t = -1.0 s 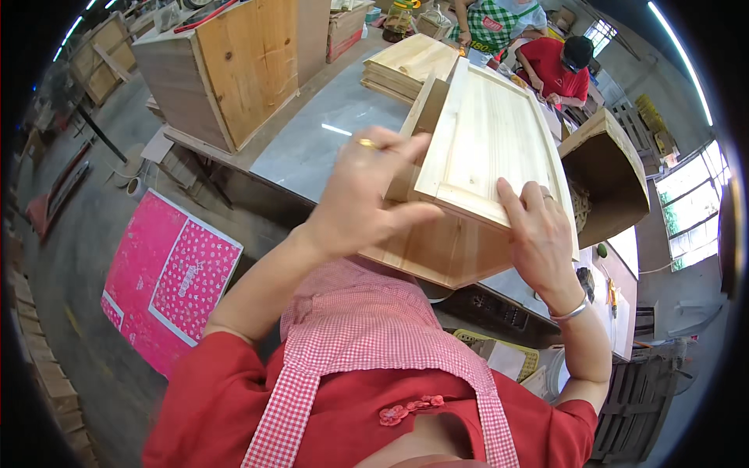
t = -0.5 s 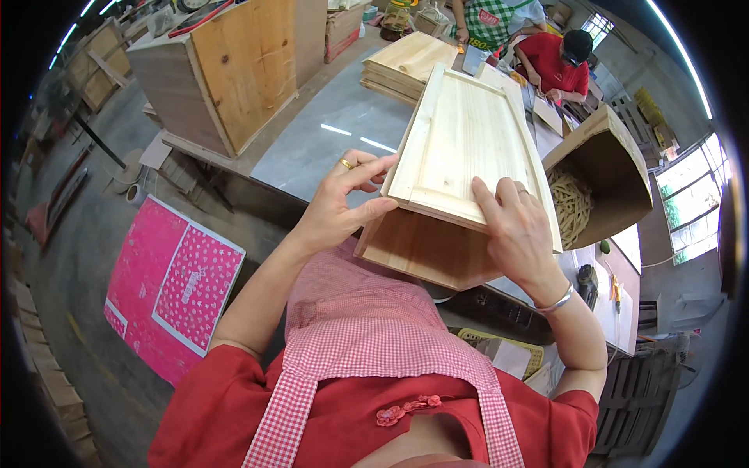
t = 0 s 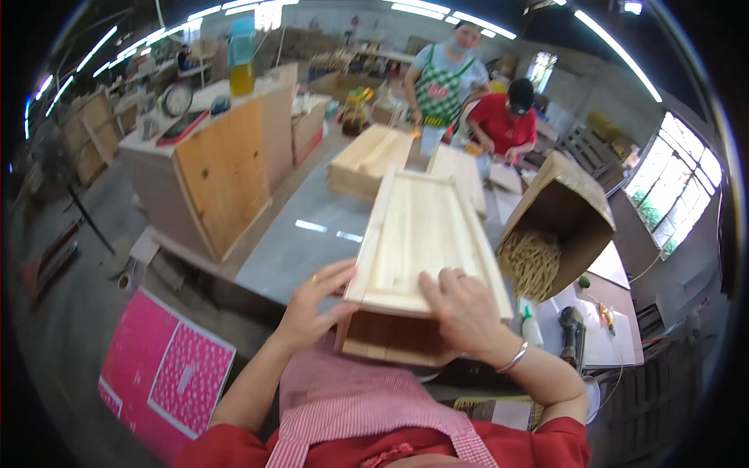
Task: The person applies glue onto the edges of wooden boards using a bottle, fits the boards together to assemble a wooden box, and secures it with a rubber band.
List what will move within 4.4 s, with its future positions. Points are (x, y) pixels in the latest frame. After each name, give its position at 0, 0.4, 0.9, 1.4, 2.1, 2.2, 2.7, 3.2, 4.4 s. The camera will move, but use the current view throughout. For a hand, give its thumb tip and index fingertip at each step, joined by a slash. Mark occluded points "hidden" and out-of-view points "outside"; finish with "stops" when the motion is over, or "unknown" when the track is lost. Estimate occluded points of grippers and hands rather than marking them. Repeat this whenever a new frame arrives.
pale framed wooden panel: (424, 240) (429, 248) (429, 258) (426, 257) (425, 247) (432, 255) (403, 269) (407, 255) (423, 252)
left hand: (356, 306)/(356, 269) (355, 307)/(357, 271) (348, 305)/(355, 280) (344, 309)/(345, 274) (394, 225)/(388, 210) (396, 225)/(390, 205) (372, 226)/(364, 207) (375, 229)/(372, 205) (360, 334)/(333, 326)
right hand: (444, 301)/(431, 277) (442, 304)/(438, 281) (434, 317)/(438, 291) (489, 329)/(499, 301) (499, 265)/(485, 246) (494, 260)/(482, 243) (486, 255)/(481, 246) (508, 258)/(508, 260) (464, 325)/(482, 323)

